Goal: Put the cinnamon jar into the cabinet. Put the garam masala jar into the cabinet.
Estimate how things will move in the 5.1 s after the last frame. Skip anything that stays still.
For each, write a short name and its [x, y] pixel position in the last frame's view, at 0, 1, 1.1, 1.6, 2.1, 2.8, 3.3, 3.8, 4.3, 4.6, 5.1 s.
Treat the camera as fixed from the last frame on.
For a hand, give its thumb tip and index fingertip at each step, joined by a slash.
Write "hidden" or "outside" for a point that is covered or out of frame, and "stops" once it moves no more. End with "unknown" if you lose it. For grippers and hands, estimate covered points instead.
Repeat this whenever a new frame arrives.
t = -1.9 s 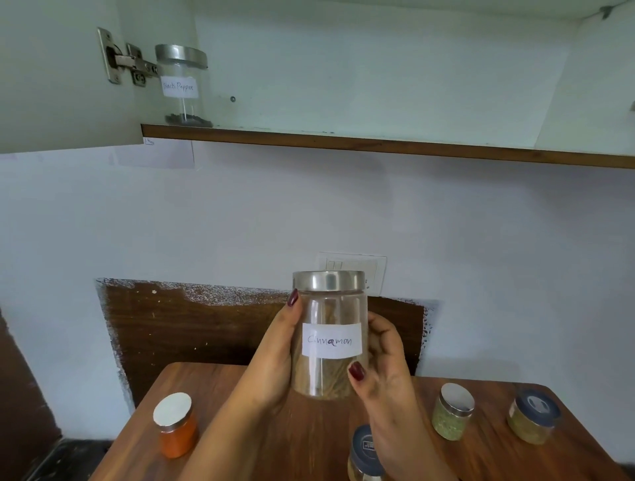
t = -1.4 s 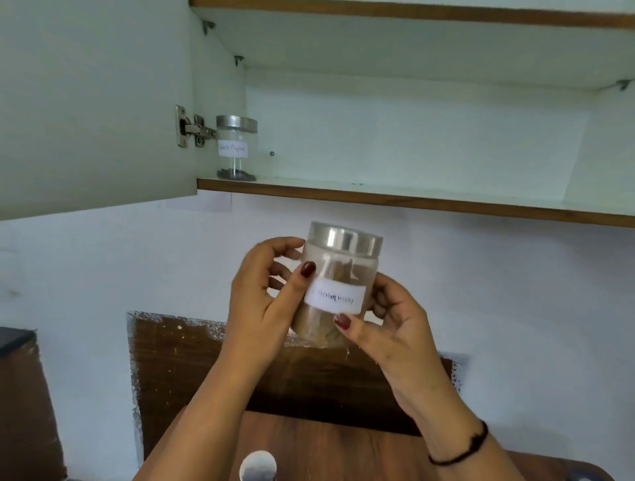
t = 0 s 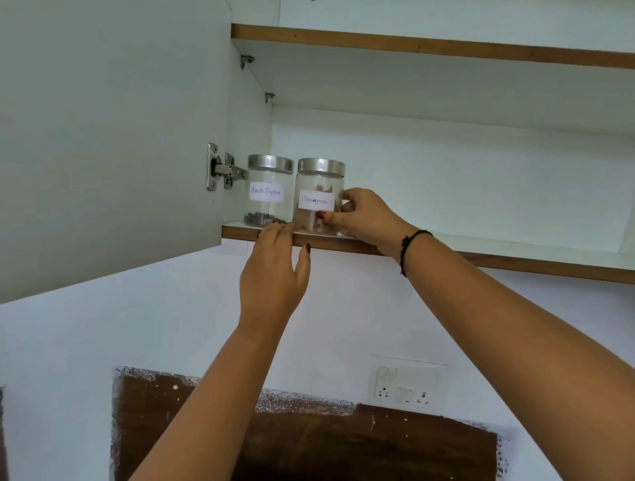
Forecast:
left hand: [304, 246]/[289, 229] [384, 374]/[376, 351] [401, 435]/[394, 410] outside outside outside outside outside outside [569, 473]/[549, 459] outside
right hand: [316, 215]/[326, 200] [405, 392]/[403, 385] [432, 452]/[427, 441] outside outside outside outside outside outside outside outside

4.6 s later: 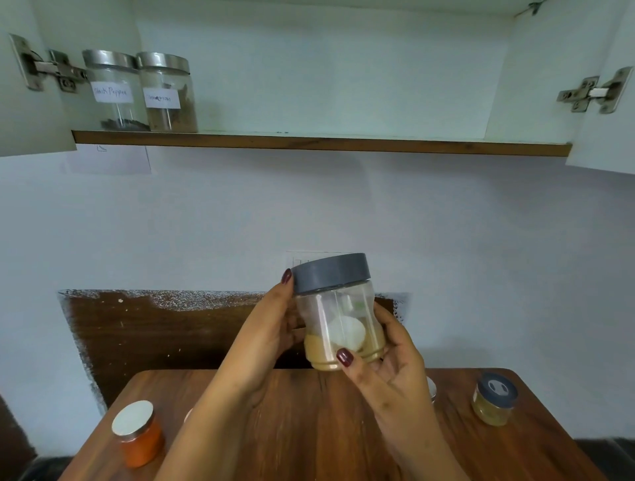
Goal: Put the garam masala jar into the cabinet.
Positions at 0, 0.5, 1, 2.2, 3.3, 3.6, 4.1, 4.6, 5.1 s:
grey-lidded garam masala jar: [338, 311] [332, 306] [332, 310] [325, 290] [307, 299] [306, 301] [296, 301] [195, 156] [167, 67]
left hand: [296, 265]/[319, 272] [291, 290]/[341, 301] [292, 297]/[342, 302] [289, 279]/[330, 279] [299, 288]/[320, 295] [277, 276]/[321, 280] [276, 281]/[322, 280] [211, 152]/[235, 173] [194, 113]/[184, 75]
right hand: [338, 374]/[357, 302] [355, 370]/[338, 308] [371, 329]/[322, 305] [331, 347]/[349, 299] [301, 360]/[348, 289] [302, 363]/[347, 294] [292, 368]/[338, 292] [237, 231]/[289, 175] [206, 121]/[247, 83]

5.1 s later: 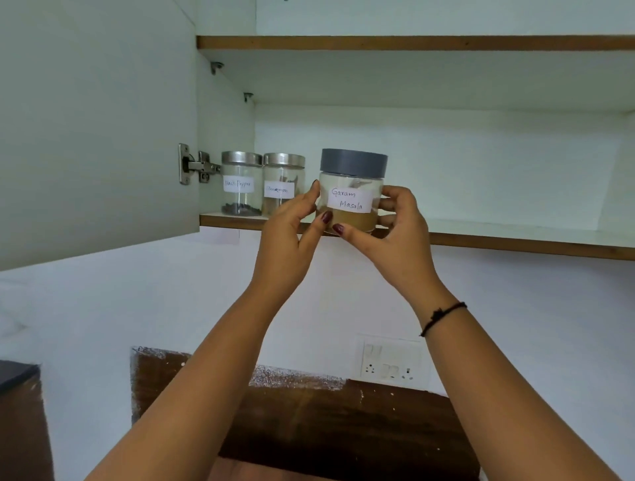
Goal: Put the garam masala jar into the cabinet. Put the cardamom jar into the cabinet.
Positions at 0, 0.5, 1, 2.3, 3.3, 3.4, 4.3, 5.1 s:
grey-lidded garam masala jar: [350, 191] [332, 188] [326, 188] hidden hidden hidden hidden [339, 195]
steel-lidded cinnamon jar: outside outside outside outside outside outside [315, 478] [455, 448]
left hand: [324, 212]/[318, 178] [313, 205]/[306, 186] [306, 207]/[307, 205] outside/[249, 479] outside outside [312, 447]/[314, 420] [432, 418]/[449, 394]
right hand: [337, 222]/[376, 186] [316, 210]/[349, 192] [310, 209]/[343, 194] outside outside outside outside/[328, 465] outside/[440, 422]

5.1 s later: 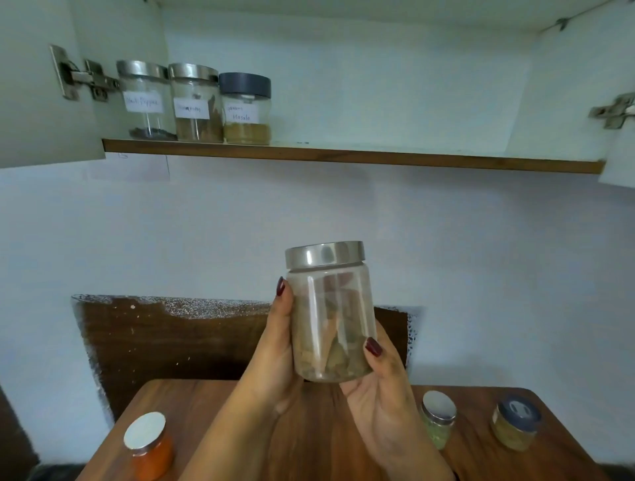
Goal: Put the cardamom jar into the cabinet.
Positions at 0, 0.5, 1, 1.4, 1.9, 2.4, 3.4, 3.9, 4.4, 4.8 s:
steel-lidded cinnamon jar: [330, 311] [351, 311] [364, 304] [352, 302] [350, 302] [354, 301] [343, 203] [320, 113] [301, 107] [295, 110]
left hand: [303, 285]/[342, 281] [338, 278]/[353, 276] [326, 278]/[369, 280] [319, 271]/[358, 275] [340, 286]/[349, 283] [319, 285]/[353, 279] [317, 195]/[327, 187] [305, 159]/[287, 132] [290, 142]/[276, 128] [290, 149]/[278, 129]
right hand: [356, 343]/[332, 301] [332, 359]/[360, 297] [388, 343]/[352, 293] [382, 330]/[348, 301] [337, 350]/[368, 282] [350, 341]/[368, 284] [343, 230]/[347, 202] [320, 133]/[338, 117] [300, 122]/[321, 104] [296, 123]/[317, 112]

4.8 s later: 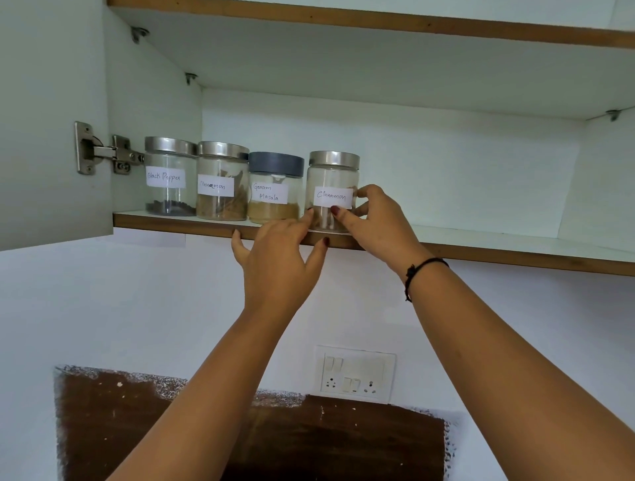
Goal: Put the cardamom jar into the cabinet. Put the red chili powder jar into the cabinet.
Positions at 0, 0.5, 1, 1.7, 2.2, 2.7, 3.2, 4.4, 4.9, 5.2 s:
red chili powder jar: outside outside outside outside outside outside outside [439, 439] [440, 440] [463, 435]
left hand: [322, 235]/[310, 210] [335, 241]/[310, 215] [238, 368]/[235, 337] outside outside outside outside/[211, 459] outside/[425, 406] outside/[401, 372] unknown
right hand: [332, 205]/[354, 192] [331, 205]/[351, 191] [279, 369]/[266, 365] outside outside outside outside outside/[422, 446] unknown

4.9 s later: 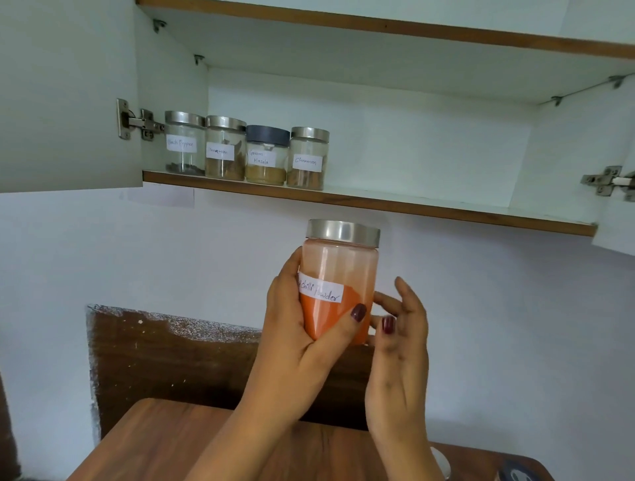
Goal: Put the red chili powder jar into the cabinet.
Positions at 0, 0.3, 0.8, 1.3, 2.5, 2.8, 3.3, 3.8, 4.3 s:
red chili powder jar: [337, 283] [352, 282] [376, 281] [372, 265] [354, 164] [353, 164] [349, 164] stops

